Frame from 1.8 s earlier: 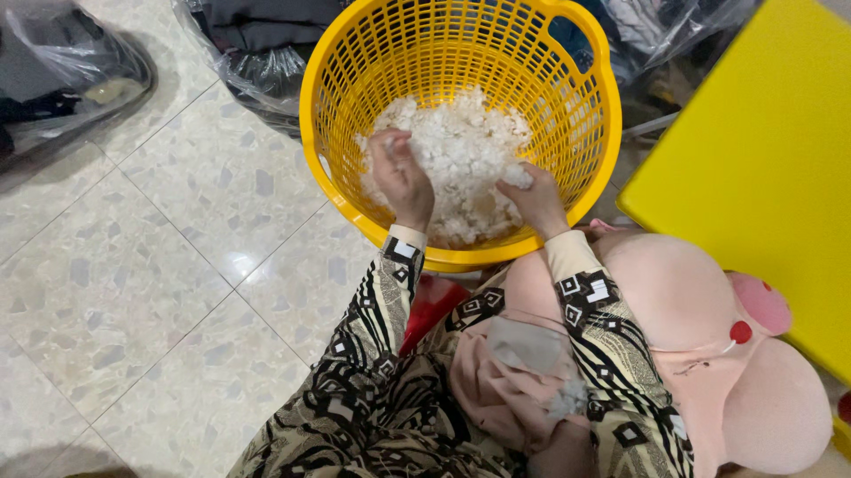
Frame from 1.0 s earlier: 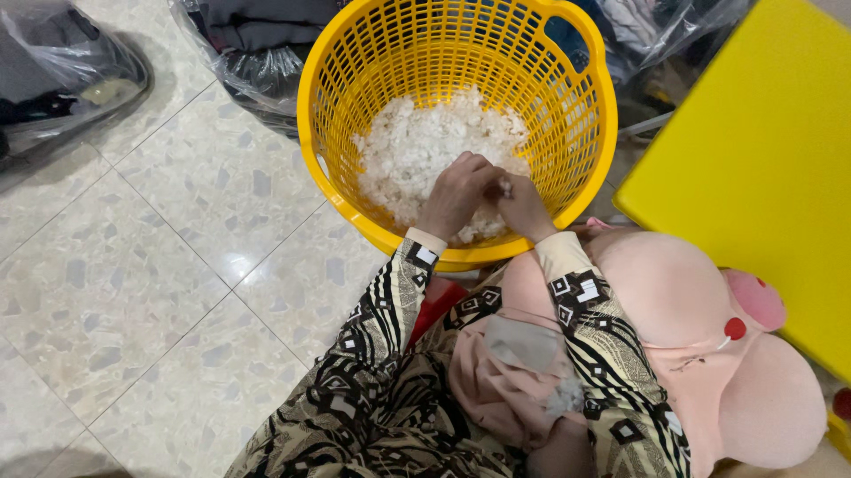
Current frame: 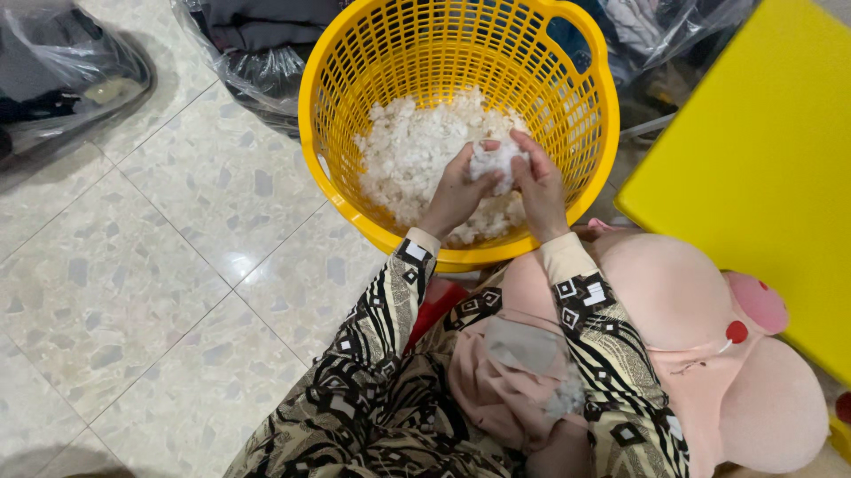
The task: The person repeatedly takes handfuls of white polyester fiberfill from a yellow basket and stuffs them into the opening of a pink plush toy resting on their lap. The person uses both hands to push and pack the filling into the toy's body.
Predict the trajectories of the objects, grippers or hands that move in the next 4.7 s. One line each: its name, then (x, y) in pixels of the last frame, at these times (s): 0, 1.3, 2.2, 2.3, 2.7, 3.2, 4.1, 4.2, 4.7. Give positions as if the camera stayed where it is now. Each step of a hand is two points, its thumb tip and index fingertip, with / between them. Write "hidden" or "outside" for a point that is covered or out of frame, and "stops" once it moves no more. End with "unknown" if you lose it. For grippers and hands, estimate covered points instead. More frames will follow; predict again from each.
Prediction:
clump of white fiberfill: (495, 162) (480, 164) (459, 158) (469, 161) (476, 162) (574, 153) (501, 161) (496, 167) (508, 171)
left hand: (500, 173)/(498, 146) (483, 165)/(483, 156) (473, 159)/(470, 151) (476, 158)/(477, 150) (487, 163)/(495, 153) (460, 149)/(463, 147) (484, 153)/(489, 160) (485, 156)/(486, 162) (450, 143)/(416, 112)
right hand: (514, 161)/(513, 140) (502, 165)/(525, 119) (581, 140)/(593, 101) (542, 152)/(567, 102) (496, 183)/(489, 154) (583, 148)/(585, 142) (493, 172)/(498, 144) (493, 172)/(497, 154) (495, 181)/(514, 137)

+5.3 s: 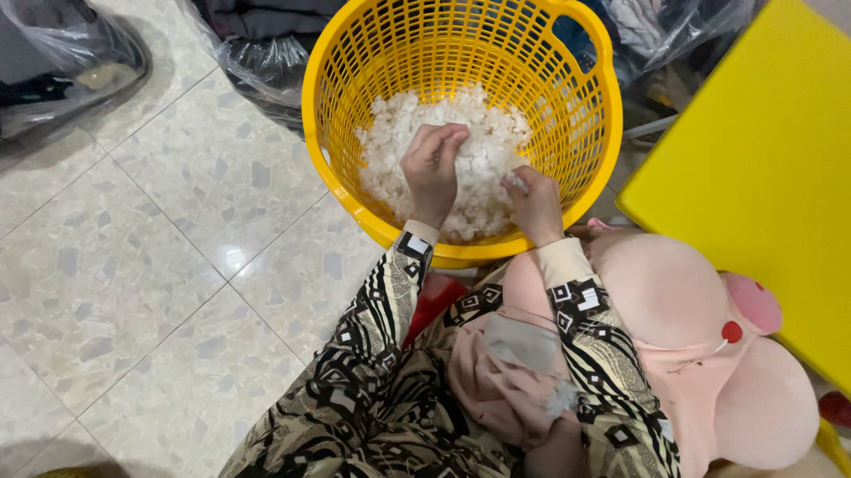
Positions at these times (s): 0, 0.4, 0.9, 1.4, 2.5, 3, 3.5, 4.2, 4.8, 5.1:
pink plush toy: (645, 355) (645, 355) (645, 355) (645, 355) (645, 355) (645, 355) (645, 355) (655, 402) (625, 370) (612, 348)
clump of white fiberfill: (515, 182) (515, 180) (519, 178) (507, 156) (512, 173) (528, 165) hidden hidden hidden hidden
grayish-white fiberfill tuft: (560, 397) (560, 397) (560, 397) (560, 397) (560, 397) (560, 397) (560, 397) (583, 428) (653, 460) (670, 466)
left hand: (462, 136)/(462, 131) (476, 143)/(451, 110) (493, 158)/(459, 107) (504, 173)/(504, 140) (497, 169)/(507, 157) (449, 162)/(431, 114) (452, 151)/(434, 112) (584, 392)/(610, 360) (592, 412)/(626, 378) (637, 431)/(701, 434)
right hand: (505, 182)/(508, 178) (503, 182)/(508, 179) (505, 177)/(509, 174) (526, 167)/(521, 135) (521, 166)/(522, 158) (531, 163)/(531, 156) (573, 201)/(617, 128) (570, 432)/(597, 395) outside/(682, 462) (688, 476)/(683, 461)

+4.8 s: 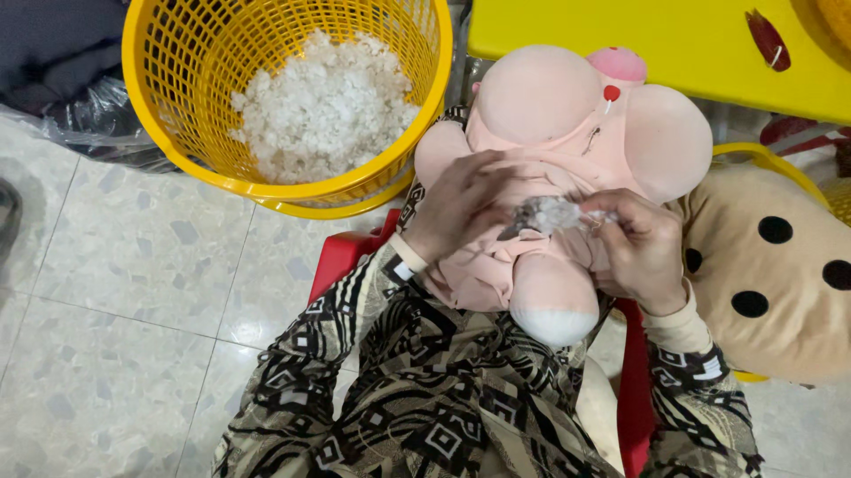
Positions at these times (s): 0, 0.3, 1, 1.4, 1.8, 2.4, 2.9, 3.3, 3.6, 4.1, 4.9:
pink plush toy: (558, 183) (551, 177) (551, 177) (551, 177) (551, 177) (551, 177) (551, 177) (551, 177) (545, 174) stops
grayish-white fiberfill tuft: (553, 214) (573, 210) (588, 151) (415, 62) outside (286, 62) hidden hidden hidden hidden hidden
left hand: (508, 219)/(510, 170) (558, 210)/(591, 170) (582, 166)/(608, 85) (410, 75)/(421, 51) (269, 100)/(275, 98) (262, 66)/(258, 36) (246, 77)/(211, 14) (381, 96)/(366, 46) (478, 188)/(480, 152) (496, 228)/(513, 217) (471, 125)/(476, 118)
right hand: (605, 218)/(586, 203) (597, 210)/(587, 201) (620, 134)/(629, 129) (440, 38)/(436, 22) outside (293, 34)/(296, 32) (333, 43)/outside (463, 100)/(443, 54) (544, 203)/(547, 190) (588, 175)/(593, 169) (555, 176)/(554, 166)

